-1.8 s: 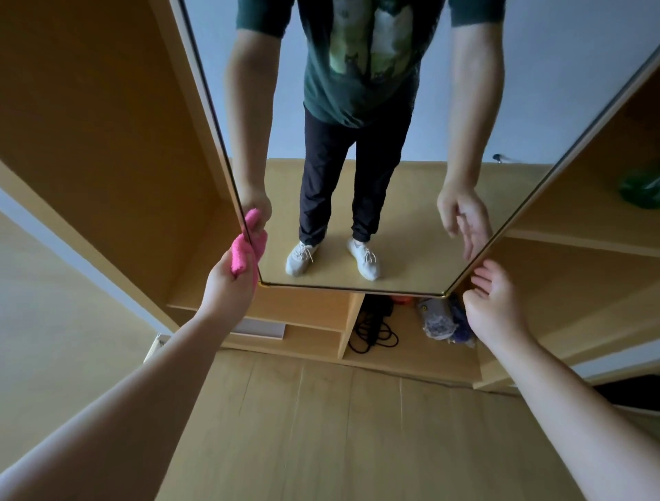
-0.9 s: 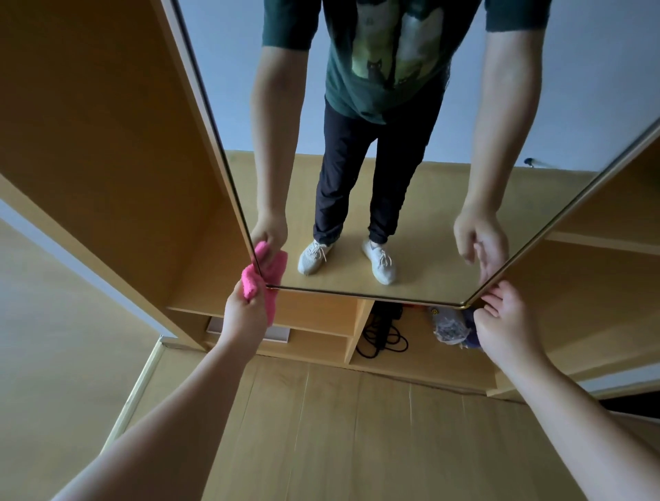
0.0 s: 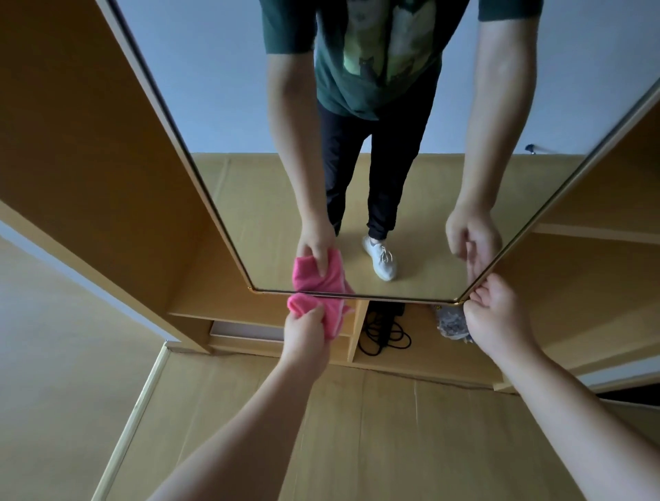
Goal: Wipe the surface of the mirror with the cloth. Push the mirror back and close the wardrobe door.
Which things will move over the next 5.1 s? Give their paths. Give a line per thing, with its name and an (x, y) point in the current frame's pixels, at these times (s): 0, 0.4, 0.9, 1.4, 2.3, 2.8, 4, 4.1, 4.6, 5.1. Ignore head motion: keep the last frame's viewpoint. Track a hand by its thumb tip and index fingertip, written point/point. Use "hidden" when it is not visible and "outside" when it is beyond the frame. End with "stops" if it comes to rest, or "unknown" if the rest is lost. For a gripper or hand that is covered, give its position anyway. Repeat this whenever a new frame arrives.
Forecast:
pink cloth: (318, 311) (355, 315) (417, 328) (481, 280) hidden hidden hidden hidden hidden hidden
framed full-length mirror: (366, 145) (368, 136) (370, 114) outside outside outside hidden hidden hidden hidden
left hand: (328, 318)/(325, 296) (359, 336)/(365, 303) (410, 367)/(438, 349) (482, 287)/(493, 256) unknown
right hand: (470, 303)/(463, 282) (466, 305)/(465, 274) (486, 307)/(478, 266) (611, 232)/(629, 167) unknown

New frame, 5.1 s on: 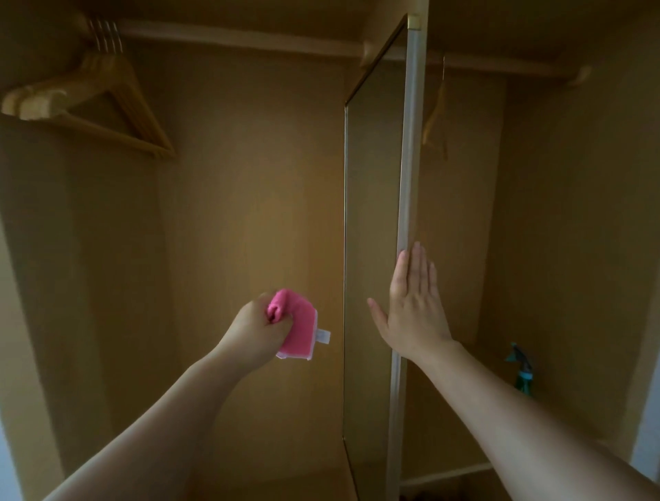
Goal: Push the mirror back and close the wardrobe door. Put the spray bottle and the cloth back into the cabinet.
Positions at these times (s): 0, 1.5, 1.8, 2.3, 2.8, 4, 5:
pink cloth: (295, 324) (402, 394) (494, 391) (504, 380) (494, 367) (469, 441) outside
framed full-length mirror: (377, 269) (371, 282) stops
green spray bottle: (523, 374) (523, 374) (523, 374) (523, 374) (524, 384) (495, 434) outside
left hand: (281, 317)/(290, 317) (392, 386)/(401, 378) (487, 382)/(491, 368) (495, 372)/(503, 367) (499, 358)/(494, 358) (464, 421)/(467, 413) outside
right hand: (369, 295)/(407, 248) (497, 366)/(501, 327) (562, 370)/(559, 339) (561, 367)/(556, 342) (524, 364)/(529, 362) (497, 397)/(490, 403) outside

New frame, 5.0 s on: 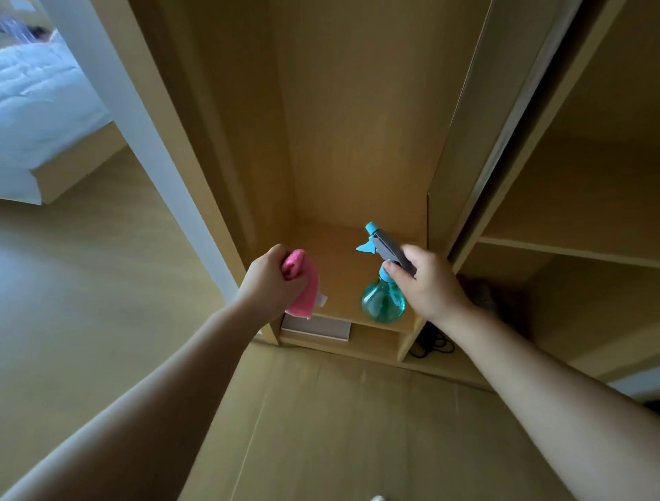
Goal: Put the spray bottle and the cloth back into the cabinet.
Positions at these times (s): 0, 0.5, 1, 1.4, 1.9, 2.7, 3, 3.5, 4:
pink cloth: (301, 284) (300, 319) (317, 352) (327, 342) (320, 341) (322, 341) (319, 334) (320, 330) (319, 320)
green spray bottle: (383, 284) (354, 335) (356, 364) (368, 350) (366, 329) stops
left hand: (304, 270)/(298, 266) (302, 314)/(300, 313) (319, 349)/(318, 346) (327, 340)/(328, 336) (320, 338)/(321, 334) (323, 336)/(321, 330) (317, 341)/(320, 326) (315, 327)/(319, 331) (304, 315)/(305, 307)
right hand: (388, 261)/(389, 270) (353, 324)/(357, 331) (355, 358)/(358, 365) (368, 345)/(369, 349) (369, 321)/(369, 324) (321, 353)/(321, 343) (313, 345)/(314, 336) (326, 327)/(320, 333) (335, 320)/(333, 312)

